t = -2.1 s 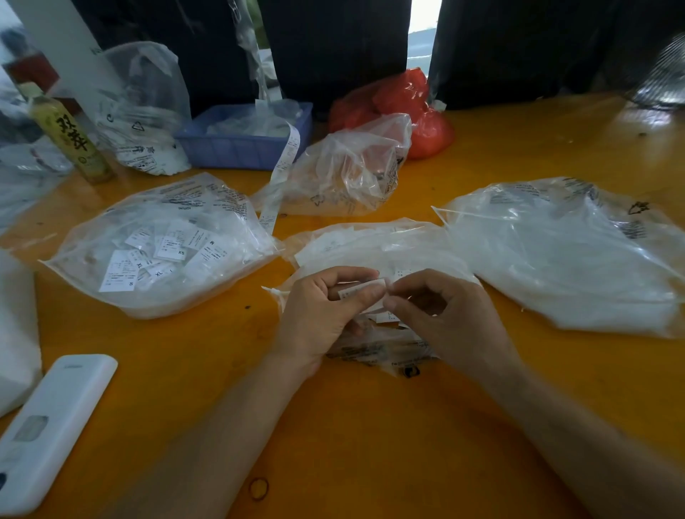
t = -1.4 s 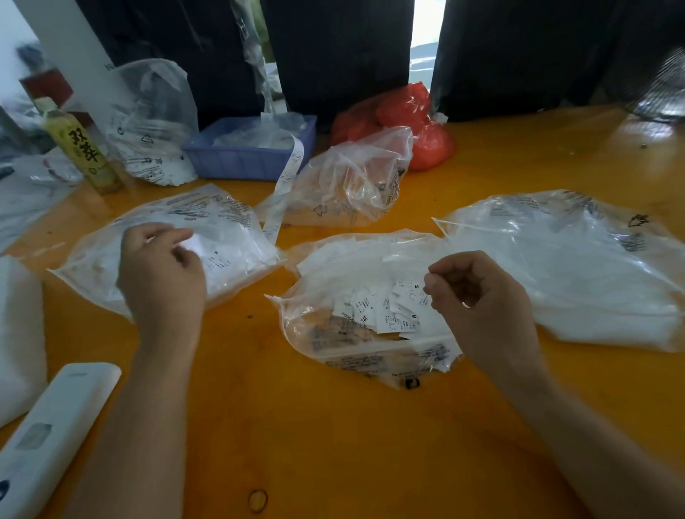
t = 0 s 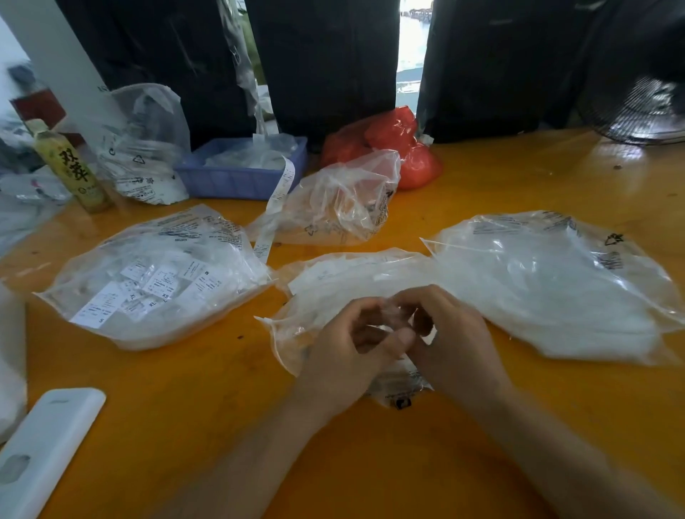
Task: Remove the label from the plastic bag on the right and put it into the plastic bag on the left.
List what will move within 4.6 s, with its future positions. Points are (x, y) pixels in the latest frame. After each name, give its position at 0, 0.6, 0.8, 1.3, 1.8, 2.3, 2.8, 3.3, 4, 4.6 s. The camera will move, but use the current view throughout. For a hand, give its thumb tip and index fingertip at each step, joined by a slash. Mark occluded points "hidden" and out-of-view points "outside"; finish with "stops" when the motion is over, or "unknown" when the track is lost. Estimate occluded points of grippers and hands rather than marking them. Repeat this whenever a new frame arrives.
white printed label: hidden hidden hidden (386, 338) (385, 333) (404, 301) (411, 294) (402, 295) (384, 319) (375, 320)
small clear plastic sleeve: (394, 317) (381, 325) (380, 331) (357, 327) (353, 320) (355, 319) (358, 325) (365, 323) stops
left hand: (409, 324)/(396, 303) (370, 309)/(374, 310) (381, 316)/(377, 313) (361, 310)/(355, 301) (350, 303)/(353, 292) (351, 302)/(356, 291) (361, 306)/(363, 297) (364, 310)/(371, 297) (366, 309)/(373, 300) (369, 307)/(372, 296)
right hand: (396, 324)/(392, 302) (398, 309)/(397, 308) (396, 312)/(398, 309) (407, 305)/(407, 307) (377, 333)/(377, 309) (425, 284)/(420, 297) (434, 283)/(431, 292) (422, 289)/(426, 289) (399, 312)/(404, 307) (392, 319)/(396, 311)

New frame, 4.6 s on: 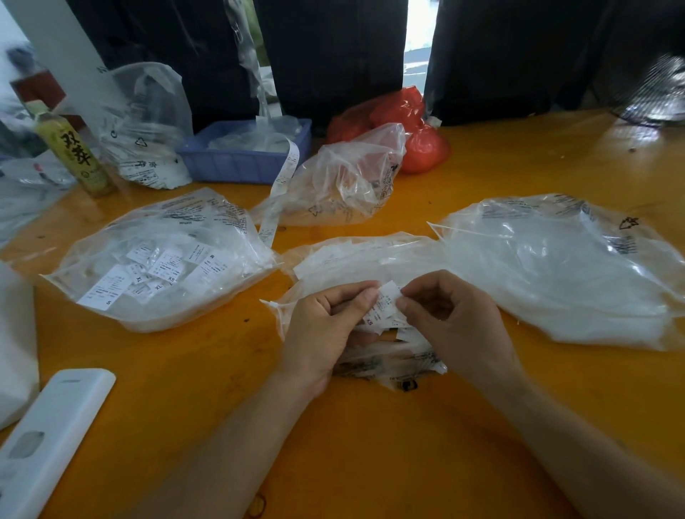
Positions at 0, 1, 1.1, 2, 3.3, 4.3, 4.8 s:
white printed label: (383, 303) (385, 291) (381, 292) hidden (159, 269) stops
small clear plastic sleeve: (377, 308) (380, 293) (379, 294) hidden (155, 274) stops
small clear plastic sleeve: hidden hidden hidden hidden (386, 310) (371, 305) (371, 310)
left hand: (377, 291)/(380, 279) (376, 300)/(370, 270) (370, 298)/(365, 264) (196, 247)/(186, 248) (375, 288)/(378, 292) (376, 296)/(377, 281) (372, 293)/(371, 276)
right hand: (400, 302)/(404, 294) (409, 292)/(415, 285) (404, 296)/(412, 283) (533, 262)/(540, 249) (401, 298)/(401, 307) (403, 308)/(408, 300) (392, 306)/(396, 292)

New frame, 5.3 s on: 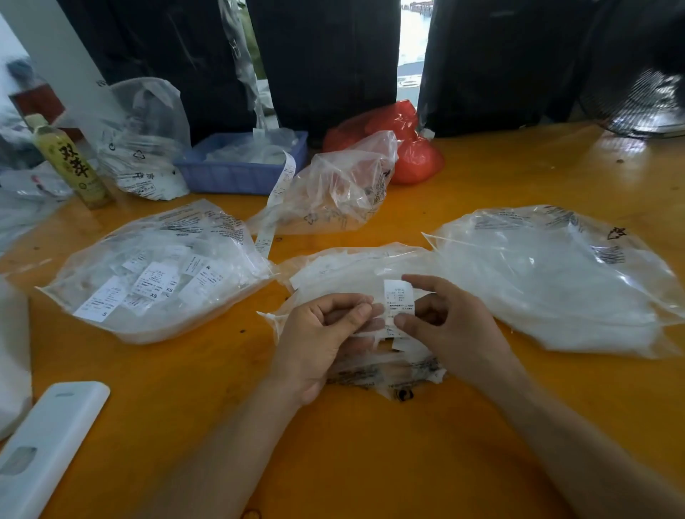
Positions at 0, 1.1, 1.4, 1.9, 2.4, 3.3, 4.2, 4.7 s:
white printed label: (398, 305) (405, 292) (397, 299) (401, 295) (397, 299) (406, 297) (391, 310) (381, 324)
left hand: (369, 307)/(372, 298) (380, 314)/(381, 300) (377, 312)/(377, 298) (380, 315)/(381, 301) (372, 307)/(380, 305) (378, 312)/(386, 304) (377, 307)/(383, 298) (374, 303)/(382, 294)
right hand: (395, 315)/(403, 275) (412, 290)/(409, 298) (406, 300)/(406, 310) (411, 294)/(407, 297) (411, 299)/(409, 297) (407, 298)/(411, 307) (408, 302)/(405, 288) (401, 310)/(398, 305)

